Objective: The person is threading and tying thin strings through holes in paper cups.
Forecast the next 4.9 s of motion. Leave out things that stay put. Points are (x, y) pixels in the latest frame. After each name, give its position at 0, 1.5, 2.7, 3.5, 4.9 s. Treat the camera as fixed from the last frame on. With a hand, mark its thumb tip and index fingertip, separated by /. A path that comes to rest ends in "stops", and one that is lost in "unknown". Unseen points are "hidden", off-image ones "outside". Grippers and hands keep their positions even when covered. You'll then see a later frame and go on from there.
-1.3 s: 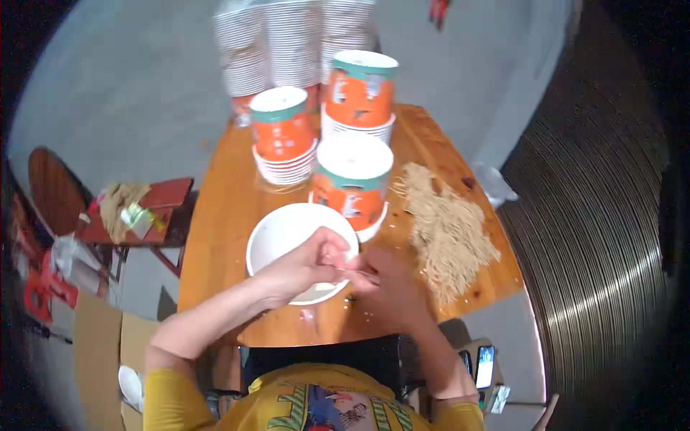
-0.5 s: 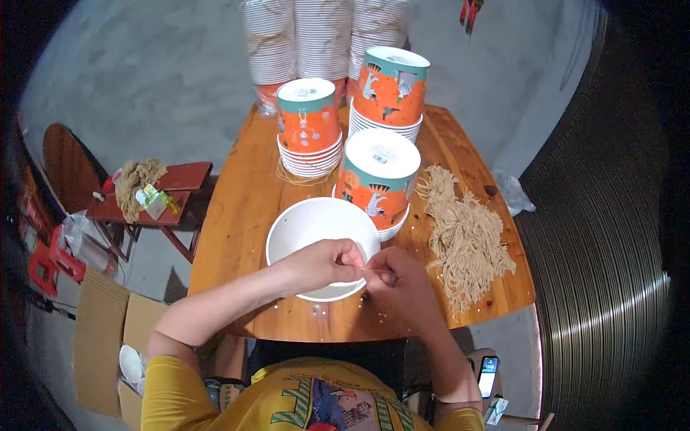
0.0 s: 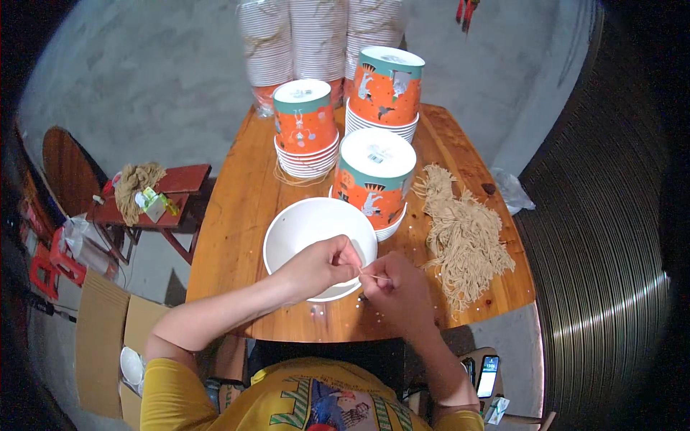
left hand: (356, 274)/(356, 268) (356, 272)/(358, 271) (355, 280)/(358, 273) (355, 271)/(355, 266) (360, 268)/(361, 244)
right hand: (365, 278)/(375, 274) (366, 272)/(374, 270) (362, 272)/(371, 271) (363, 275)/(372, 272) (371, 267)/(375, 259)

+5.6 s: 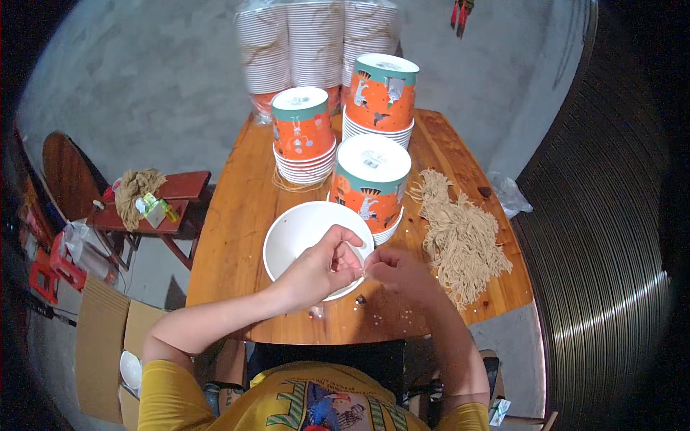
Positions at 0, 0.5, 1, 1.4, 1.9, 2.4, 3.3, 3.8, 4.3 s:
thin beige string: (357, 258) (353, 255) (354, 257) (355, 258) (355, 262) (357, 261) (367, 275) stops
left hand: (356, 272)/(356, 248) (356, 273)/(355, 249) (357, 272)/(357, 252) (356, 276)/(360, 253) (350, 272)/(355, 252) (351, 272)/(357, 253) (351, 273)/(357, 262) (365, 278)/(360, 278) (364, 276)/(356, 278)
right hand: (365, 269)/(366, 273) (366, 270)/(368, 265) (368, 268)/(367, 267) (367, 266)/(368, 267) (371, 267)/(371, 269) (362, 274)/(370, 270) (376, 284)/(379, 277) (379, 275)/(382, 265) (373, 278)/(376, 270)

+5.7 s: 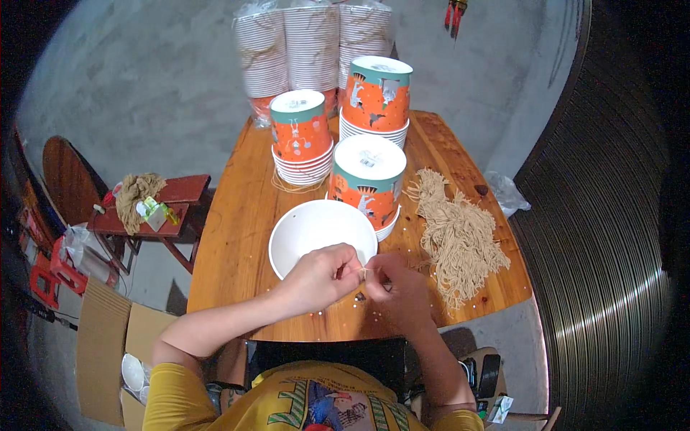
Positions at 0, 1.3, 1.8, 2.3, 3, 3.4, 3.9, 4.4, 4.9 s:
orange paper cup with white interior: (322, 247) (321, 245) (320, 246) (319, 246) (339, 266) (329, 246) (324, 243) (310, 239) (283, 235)
thin beige string: (363, 269) (366, 272) (362, 273) (366, 269) (359, 259) (353, 259) (319, 254) (300, 244) (316, 220)
left hand: (359, 274)/(348, 276) (354, 276)/(348, 273) (352, 278)/(345, 274) (358, 273)/(353, 270) (337, 289)/(335, 287) (317, 305)/(324, 293) (310, 290)/(312, 277) (293, 287)/(297, 274) (237, 230)/(244, 223)
right hand: (370, 274)/(374, 266) (369, 281)/(376, 267) (371, 279)/(377, 269) (379, 272)/(378, 265) (375, 236)/(373, 233) (374, 225)/(369, 226) (322, 239)/(327, 239) (324, 227)/(323, 226) (419, 231)/(415, 223)

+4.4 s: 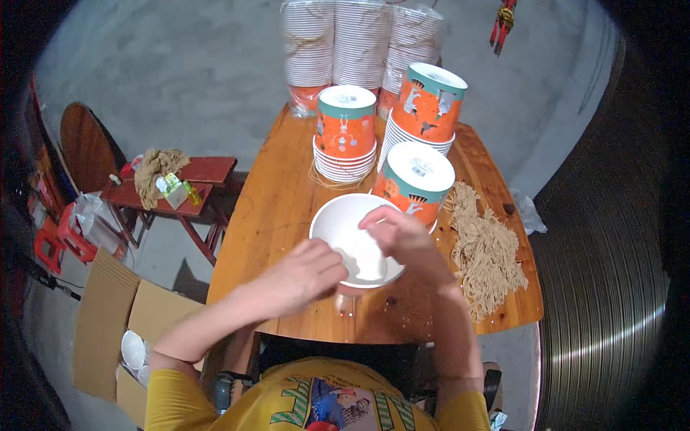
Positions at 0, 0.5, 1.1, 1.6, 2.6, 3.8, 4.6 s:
orange paper cup with white interior: (358, 240) (326, 231) (349, 234) (344, 233) (322, 230) stops
thin beige string: (347, 245) (369, 223) (367, 255) (384, 265) (377, 251) (319, 225) (312, 215)
left hand: (334, 287)/(341, 275) (277, 220)/(286, 214) (356, 282)/(356, 291) (347, 273)/(337, 277) (347, 272)/(347, 258) (348, 259)/(350, 258) (357, 240)/(358, 241)
right hand: (375, 230)/(373, 229) (468, 247)/(464, 238) (397, 276)/(399, 275) (408, 274)/(411, 270) (411, 252)/(413, 252) (351, 269)/(359, 264) (372, 253)/(371, 246)

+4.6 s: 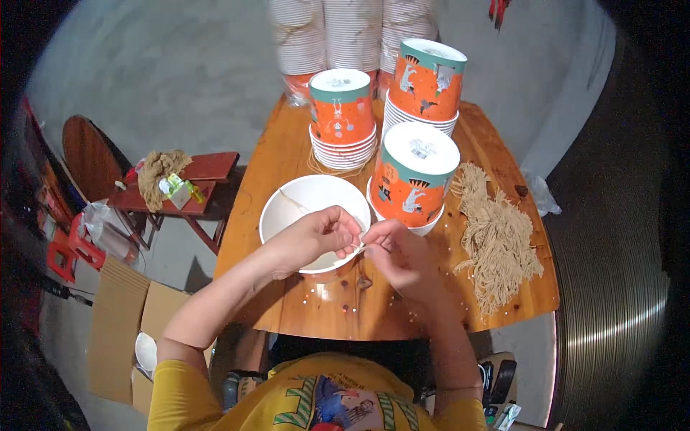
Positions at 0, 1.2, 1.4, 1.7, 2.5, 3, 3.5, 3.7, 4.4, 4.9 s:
orange paper cup with white interior: (315, 225) (322, 226) (321, 226) (322, 233) (323, 228) (326, 228) (327, 228) (327, 228) (331, 226) (333, 226)
thin beige string: (305, 209) (305, 210) (303, 209) (311, 210) (334, 213) (325, 212) (315, 210) (324, 212) stops
left hand: (355, 233)/(356, 233) (362, 239)/(365, 226) (358, 243)/(363, 236) (362, 249)/(365, 252) (369, 250)/(369, 252) (373, 248)/(374, 252) (367, 251)/(372, 246) (365, 253)/(371, 244) (363, 253)/(363, 245) (357, 252)/(368, 241)
right hand: (370, 246)/(369, 239) (355, 238)/(349, 232) (359, 229)/(354, 224) (367, 231)/(364, 224) (376, 267)/(381, 255) (379, 266)/(384, 259) (368, 263)/(373, 259) (378, 255)/(383, 251) stops

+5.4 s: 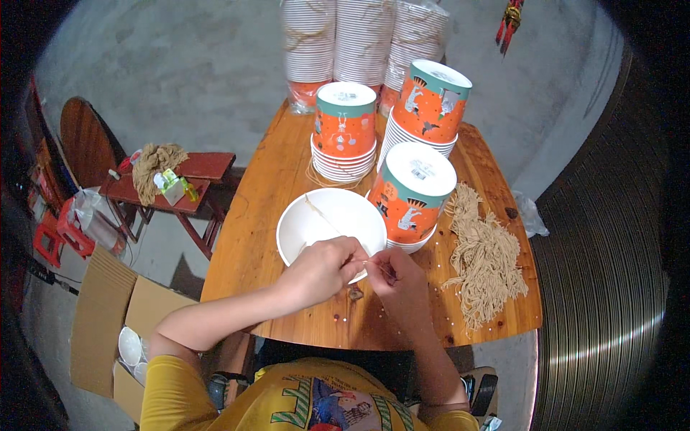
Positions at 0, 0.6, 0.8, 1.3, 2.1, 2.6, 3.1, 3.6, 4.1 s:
orange paper cup with white interior: (331, 237) (330, 237) (330, 237) (330, 235) (330, 236) (333, 235) (334, 237) (341, 246) (327, 267)
thin beige string: (329, 224) (324, 220) (324, 219) (339, 231) (328, 225) (329, 224) (342, 228) (340, 226) (347, 237)
left hand: (361, 264)/(357, 263) (358, 262)/(353, 256) (358, 263)/(356, 244) (357, 258)/(353, 239) (357, 269)/(362, 257) (359, 270)/(356, 266) (356, 274)/(354, 269) (367, 280)/(361, 278) (328, 281)/(324, 279)
right hand: (371, 265)/(378, 264) (368, 267)/(376, 266) (373, 265)/(377, 264) (371, 269)/(377, 264) (376, 269)/(376, 262) (383, 262)/(384, 260) (379, 279)/(383, 272) (381, 273)/(378, 264) (382, 269)/(381, 260)

